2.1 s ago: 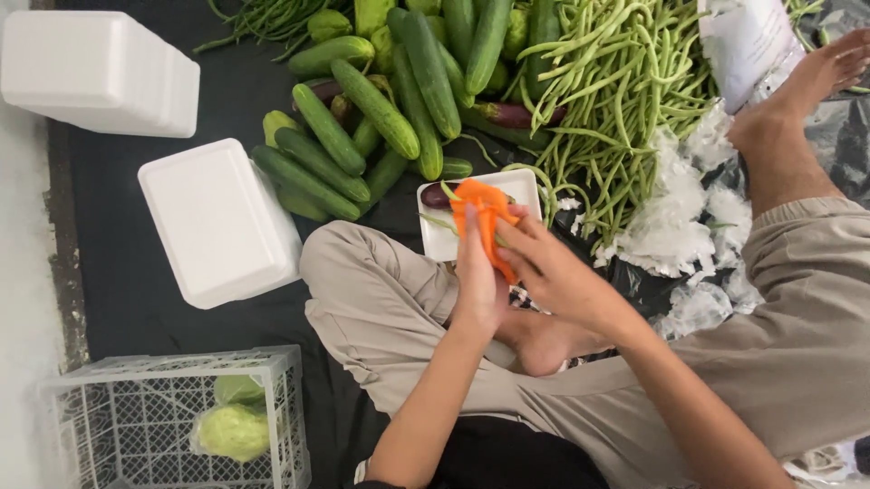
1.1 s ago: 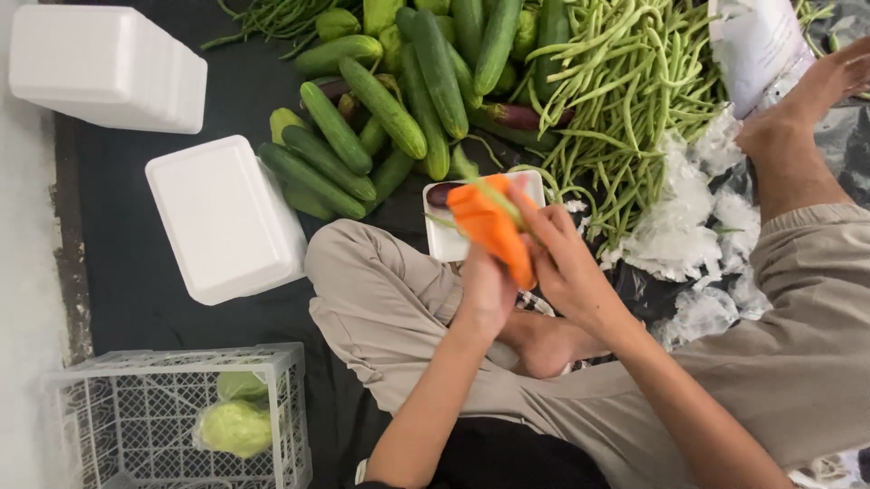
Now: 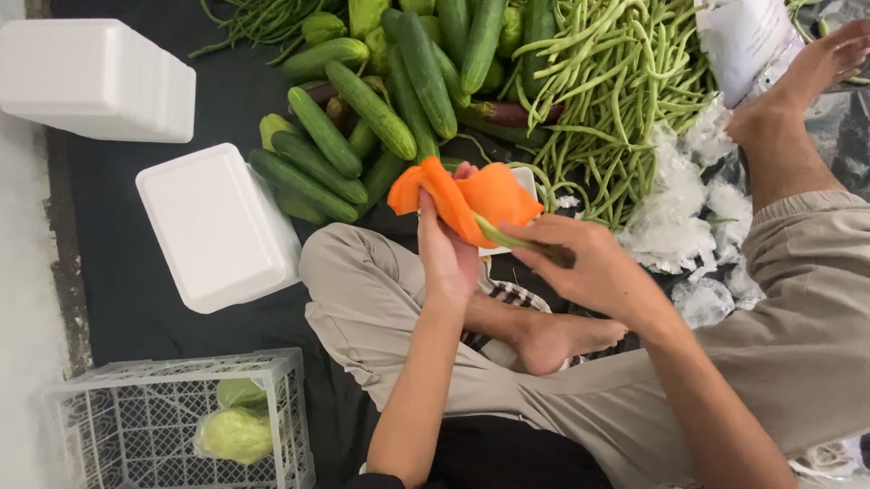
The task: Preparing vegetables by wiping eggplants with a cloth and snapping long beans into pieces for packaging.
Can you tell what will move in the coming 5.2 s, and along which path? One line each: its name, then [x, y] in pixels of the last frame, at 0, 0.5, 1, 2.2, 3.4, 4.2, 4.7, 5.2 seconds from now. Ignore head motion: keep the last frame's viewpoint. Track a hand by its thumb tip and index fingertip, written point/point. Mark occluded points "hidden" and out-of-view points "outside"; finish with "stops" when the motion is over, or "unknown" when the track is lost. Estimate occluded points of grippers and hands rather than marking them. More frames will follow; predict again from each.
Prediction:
orange cloth: [462, 201] [474, 228] [464, 199] [408, 203] [421, 204] [371, 190] [457, 224] [432, 219]
bunch of long green beans: [506, 239] [490, 207] hidden [499, 250] [493, 222] [480, 250] [517, 204] [453, 224]
left hand: [419, 186]/[442, 167] [446, 198]/[473, 182] [457, 194]/[479, 188] [402, 199]/[413, 200] [389, 198]/[425, 172] [387, 186]/[387, 181] [400, 234]/[444, 202] [386, 207]/[430, 172]
right hand: [521, 252]/[510, 237] [516, 234]/[504, 215] [503, 250]/[493, 226] [562, 261]/[524, 242] [548, 250]/[537, 264] [510, 268]/[522, 286] [529, 240]/[532, 225] [509, 266]/[471, 227]

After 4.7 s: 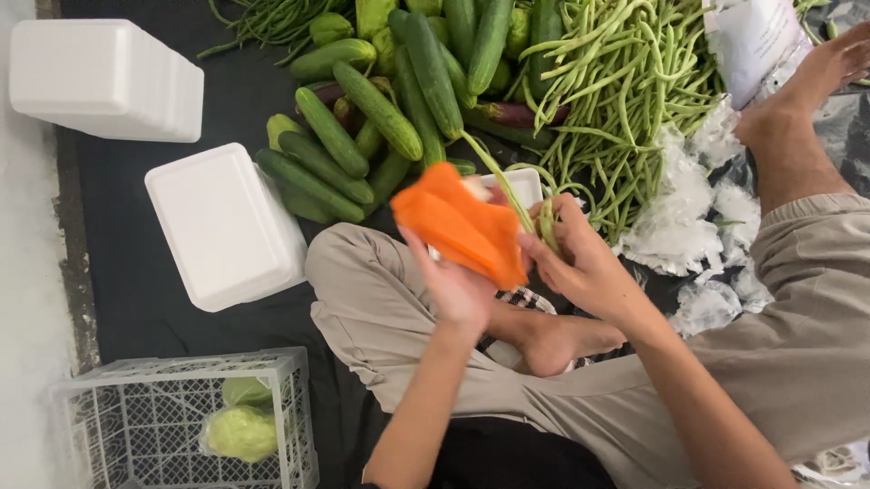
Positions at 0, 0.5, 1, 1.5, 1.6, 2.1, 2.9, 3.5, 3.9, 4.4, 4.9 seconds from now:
orange cloth: [459, 224] [434, 220] [389, 225] [475, 234] [478, 227] [471, 232] [465, 232] [473, 232] [472, 233] [481, 237] [467, 228]
bunch of long green beans: [519, 204] [455, 224] [507, 242] [505, 215] [509, 226] [509, 229] [467, 191] [486, 199] [518, 212] [530, 222] [525, 225]
left hand: [402, 235]/[446, 203] [388, 208]/[432, 172] [323, 209]/[356, 206] [494, 204]/[491, 192] [498, 210]/[492, 187] [492, 233]/[492, 214] [508, 219]/[479, 225] [520, 217]/[499, 228] [523, 223]/[496, 213] [535, 235]/[516, 227] [485, 217]/[511, 196]
right hand: [531, 240]/[535, 225] [511, 266]/[474, 227] [580, 254]/[556, 260] [532, 253]/[509, 193] [526, 269]/[510, 201] [556, 224]/[539, 171] [541, 237]/[510, 212] [547, 232]/[529, 199] [551, 235]/[536, 215] [554, 228]/[538, 233] [557, 220]/[547, 193]

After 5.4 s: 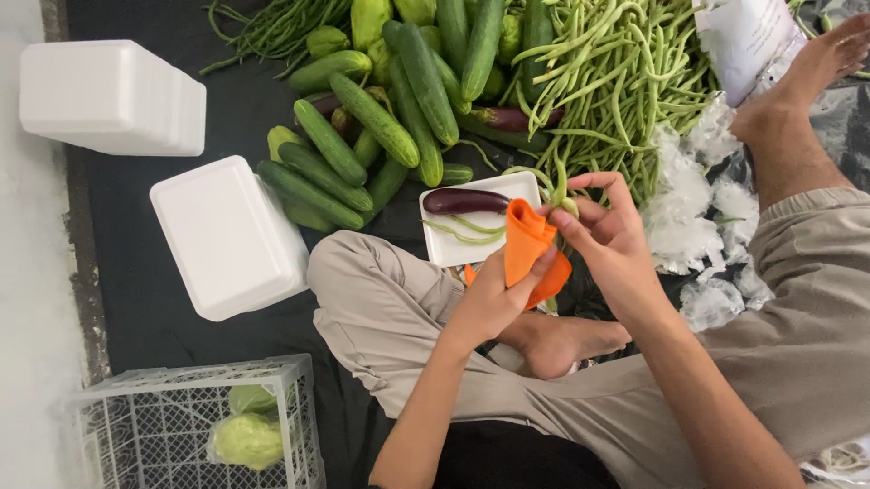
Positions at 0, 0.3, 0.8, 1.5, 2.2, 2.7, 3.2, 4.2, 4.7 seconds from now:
orange cloth: [527, 249] [460, 233] [482, 221] [545, 235] [518, 263] [525, 270] [530, 254] [438, 235] [401, 245]
bunch of long green beans: [564, 204] [610, 231] [543, 240] [589, 240] [538, 257] [551, 268] [528, 236] [471, 254] [513, 256]
left hand: [546, 258]/[553, 241] [424, 233]/[462, 213] [416, 229]/[480, 195] [529, 255]/[537, 220] [509, 232]/[531, 214] [472, 239]/[510, 219] [488, 235]/[539, 217] [406, 211]/[438, 226] [345, 241]/[385, 228]
right hand: [559, 210]/[566, 186] [610, 184]/[589, 174] [505, 251]/[516, 235] [582, 238]/[590, 243] [564, 259]/[538, 252] [516, 241]/[520, 225] [525, 232]/[516, 170] [516, 267]/[512, 283] [553, 255]/[526, 250]

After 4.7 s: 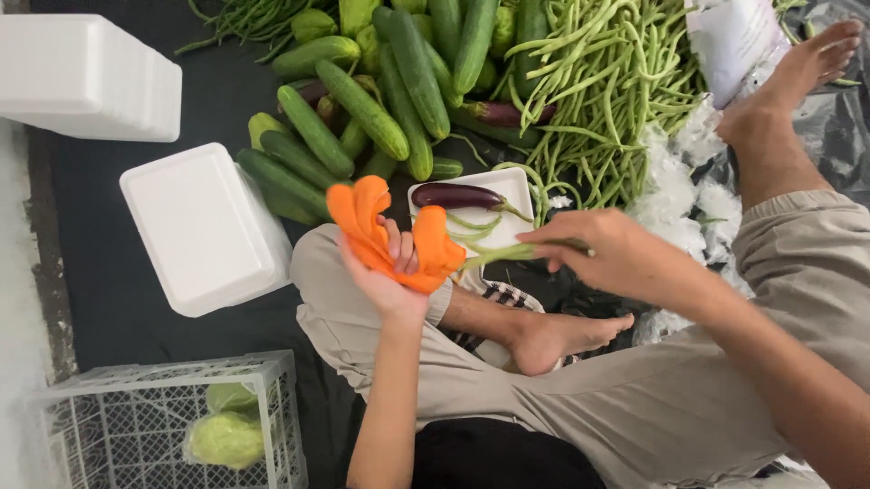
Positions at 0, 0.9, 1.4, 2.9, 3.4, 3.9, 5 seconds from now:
orange cloth: [394, 238] [440, 227] [413, 226] [478, 222] [490, 225] [492, 243] [392, 330]
bunch of long green beans: [517, 251] [577, 204] [479, 220] [463, 216] stops
left hand: [336, 233]/[378, 220] [464, 263]/[461, 266] [437, 227]/[411, 199] [426, 265]/[469, 295] [471, 185]/[477, 203] [482, 231]/[478, 223] [405, 296]/[397, 298]
right hand: [549, 251]/[521, 246] [586, 198]/[577, 192] [497, 231]/[495, 216] [498, 201]/[492, 217] [501, 197]/[498, 193] [504, 202]/[508, 201] [583, 135]/[573, 103]

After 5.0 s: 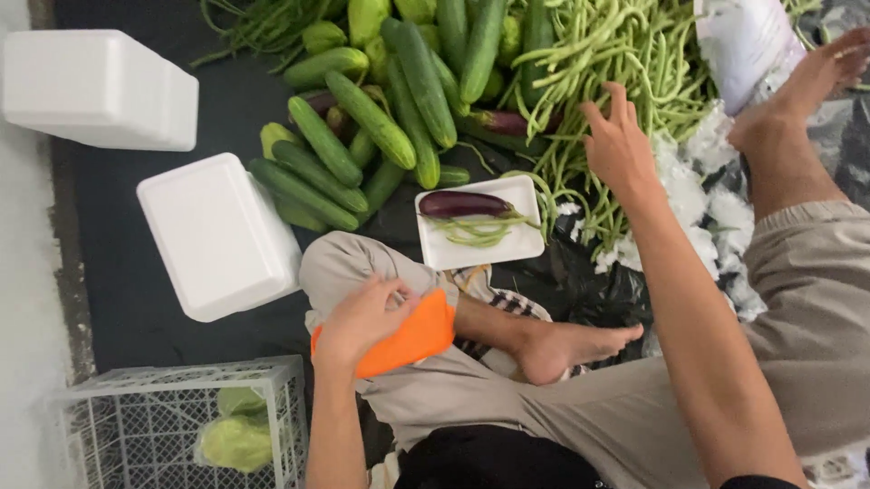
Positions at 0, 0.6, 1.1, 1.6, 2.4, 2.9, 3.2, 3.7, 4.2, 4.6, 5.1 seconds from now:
orange cloth: [401, 337] [378, 347] stops
bunch of long green beans: hidden hidden [577, 112] [533, 220] [502, 234] [498, 237] [507, 247] [507, 244] [508, 238] [513, 244] [539, 229]
left hand: [415, 302]/[407, 304] [455, 245]/[463, 246] [426, 229]/[436, 234] [482, 224]/[519, 216] [494, 237]/[507, 244] [442, 220]/[472, 250] [500, 234]/[508, 258] [484, 234]/[503, 258] [483, 227]/[491, 222] [484, 220]/[500, 232] [487, 254]/[483, 250]
right hand: [596, 140]/[586, 107] [601, 136]/[583, 111] [587, 112]/[603, 111] [517, 176]/[517, 224] [502, 251]/[486, 205] [547, 211]/[545, 215] [507, 239]/[512, 223] [500, 230]/[504, 236] [506, 224]/[508, 235] [513, 220]/[514, 213] [519, 221]/[528, 207]

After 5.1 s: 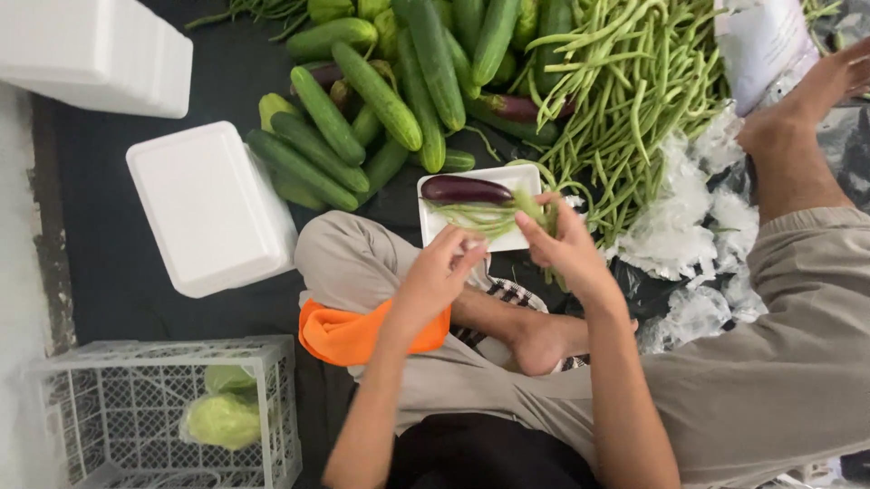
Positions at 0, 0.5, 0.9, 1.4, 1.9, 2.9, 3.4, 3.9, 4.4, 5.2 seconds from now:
orange cloth: [364, 334] [406, 323] [465, 218] [443, 215] [488, 208] [505, 234] [472, 216] [465, 227] [439, 232] [442, 225]
bunch of long green beans: [540, 225] [551, 225] [547, 225] [519, 233] [533, 226] [525, 242] [573, 208] [518, 215] [484, 238] [496, 242]
left hand: [487, 248]/[482, 244] [369, 351]/[360, 308] [448, 256]/[418, 212] [476, 228]/[460, 208] [484, 229]/[451, 213] [488, 236]/[493, 241] [407, 232]/[430, 210] [492, 250]/[484, 220] [459, 238]/[462, 217] [433, 230]/[440, 213]
right hand: [521, 217]/[530, 203] [540, 201]/[528, 207] [545, 200]/[537, 203] [521, 215]/[503, 218] [507, 238]/[523, 245] [509, 259]/[514, 258] [551, 226]/[550, 174] [515, 234]/[526, 208] [493, 254]/[473, 232] [505, 257]/[503, 221]

